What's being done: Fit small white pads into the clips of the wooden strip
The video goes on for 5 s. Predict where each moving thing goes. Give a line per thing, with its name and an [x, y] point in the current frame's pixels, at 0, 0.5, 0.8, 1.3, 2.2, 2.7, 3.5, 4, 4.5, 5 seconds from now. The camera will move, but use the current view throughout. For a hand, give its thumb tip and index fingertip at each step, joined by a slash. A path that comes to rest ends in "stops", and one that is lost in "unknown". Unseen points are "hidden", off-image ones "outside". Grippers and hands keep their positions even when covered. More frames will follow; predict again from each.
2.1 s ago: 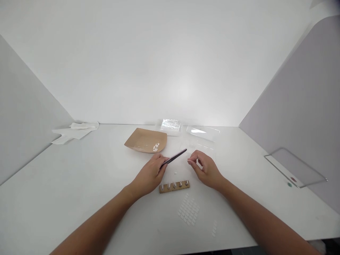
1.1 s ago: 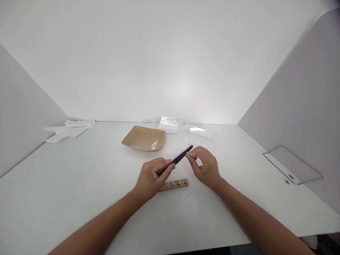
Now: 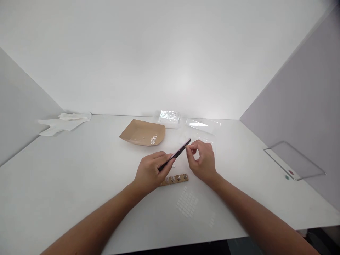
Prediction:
left hand: [172, 160]/[175, 164] [174, 162]/[174, 169] [172, 160]/[175, 164] [172, 160]/[176, 160] [172, 161]/[176, 158] stops

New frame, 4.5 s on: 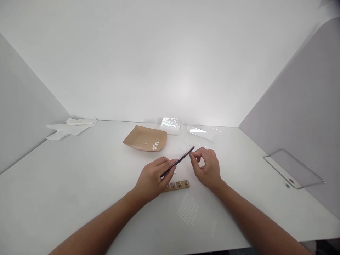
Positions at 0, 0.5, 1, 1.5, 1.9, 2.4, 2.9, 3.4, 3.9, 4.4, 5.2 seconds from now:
black nail file: [177, 162] [177, 162] [177, 162] [178, 162] [178, 161] [176, 156] [171, 154] [168, 152] [166, 148] [170, 149] [168, 148]
small white pad: [190, 154] [188, 156] [188, 155] [189, 155] [190, 154] [189, 156] [187, 156] [174, 154] [175, 161] [175, 163] [173, 162]
left hand: [173, 168]/[180, 162] [173, 168]/[180, 162] [173, 168]/[180, 162] [173, 168]/[180, 163] [172, 168]/[179, 161] [172, 165]/[172, 156] [166, 159]/[165, 160] [165, 159]/[169, 154] [164, 159]/[172, 155] [169, 163]/[174, 161] [169, 163]/[171, 162]
right hand: [192, 156]/[193, 160] [191, 157]/[191, 161] [191, 158]/[191, 162] [193, 156]/[193, 161] [193, 156]/[192, 159] [193, 158]/[193, 162] [191, 157]/[191, 162] [178, 155]/[183, 163] [177, 160]/[181, 164] [176, 163]/[177, 166] [176, 164]/[177, 170]

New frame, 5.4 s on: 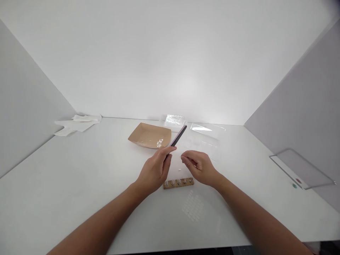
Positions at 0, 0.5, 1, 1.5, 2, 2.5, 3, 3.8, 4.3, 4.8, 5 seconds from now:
black nail file: [173, 145] [177, 150] [178, 154] [178, 155] [177, 154] [173, 156] [169, 159] stops
small white pad: [182, 157] [187, 155] [186, 151] [184, 152] [185, 151] [183, 152] [180, 155] [183, 151] [181, 149] [179, 152] [178, 153]
left hand: [170, 158]/[175, 150] [171, 160]/[175, 144] [174, 160]/[179, 156] [174, 159]/[176, 160] [174, 158]/[179, 153] [172, 159]/[176, 158] [173, 158]/[174, 162] [174, 159]/[174, 165] [173, 158]/[171, 166] [173, 157]/[173, 163] [172, 157]/[174, 162]
right hand: [184, 158]/[184, 165] [189, 158]/[192, 166] [188, 153]/[192, 163] [187, 154]/[192, 163] [189, 153]/[192, 162] [186, 153]/[188, 160] [184, 158]/[183, 162] [185, 153]/[187, 164] [184, 152]/[186, 160] stops

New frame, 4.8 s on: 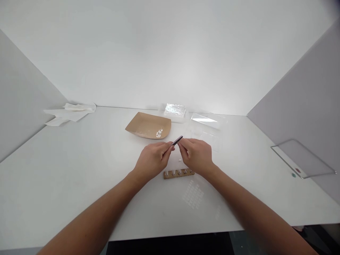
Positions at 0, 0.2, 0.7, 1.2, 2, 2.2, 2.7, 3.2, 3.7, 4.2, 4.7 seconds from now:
small white pad: [178, 142] [178, 143] [178, 142] [180, 138] [178, 141] [181, 136] [182, 135] [181, 138] [178, 140] stops

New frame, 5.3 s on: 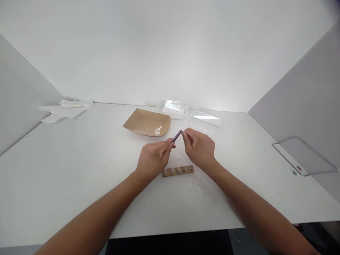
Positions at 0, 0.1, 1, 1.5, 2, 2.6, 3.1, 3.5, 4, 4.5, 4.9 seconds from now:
black nail file: [169, 144] [169, 148] [163, 145] [164, 147] [157, 149] stops
small white pad: [182, 132] [182, 136] [186, 139] [183, 141] [183, 141] [178, 144] [178, 146] [179, 149] [177, 149] [178, 149] [179, 152]
left hand: [172, 146]/[174, 150] [172, 147]/[175, 150] [167, 145]/[168, 147] [169, 146]/[171, 145] [166, 143]/[171, 142] [174, 148]/[179, 147] [177, 149]/[182, 147] [178, 151]/[181, 149] [178, 150]/[180, 150] [177, 151]/[181, 148] [178, 150]/[172, 142]
right hand: [183, 137]/[188, 147] [185, 135]/[192, 146] [191, 137]/[186, 143] [188, 138]/[184, 144] [188, 139]/[184, 144] [183, 143]/[183, 147] [183, 145]/[187, 150] [183, 146]/[187, 150] [184, 147]/[186, 153] [182, 149]/[190, 159] [177, 153]/[187, 154]

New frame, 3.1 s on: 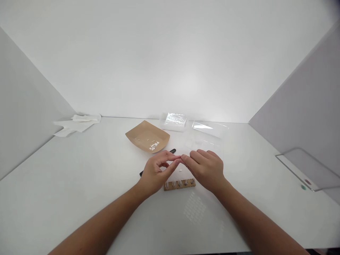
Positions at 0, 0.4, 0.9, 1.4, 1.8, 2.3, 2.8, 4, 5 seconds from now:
small white pad: [180, 158] [181, 161] [179, 160] [180, 161] [181, 164] [180, 165] [181, 165] [186, 181] [186, 181]
left hand: [179, 161]/[184, 159] [180, 163]/[183, 161] [180, 162]/[182, 162] [179, 163]/[183, 160] [180, 162]/[174, 154] [181, 164]/[173, 157] [179, 163]/[173, 157] [184, 190]/[183, 185] [186, 188]/[186, 184]
right hand: [184, 157]/[189, 161] [185, 158]/[189, 162] [186, 159]/[187, 165] [184, 161]/[192, 171] [179, 165]/[189, 166] [179, 168]/[181, 161] [181, 169]/[182, 163] [185, 194]/[188, 183] [185, 193]/[189, 182]

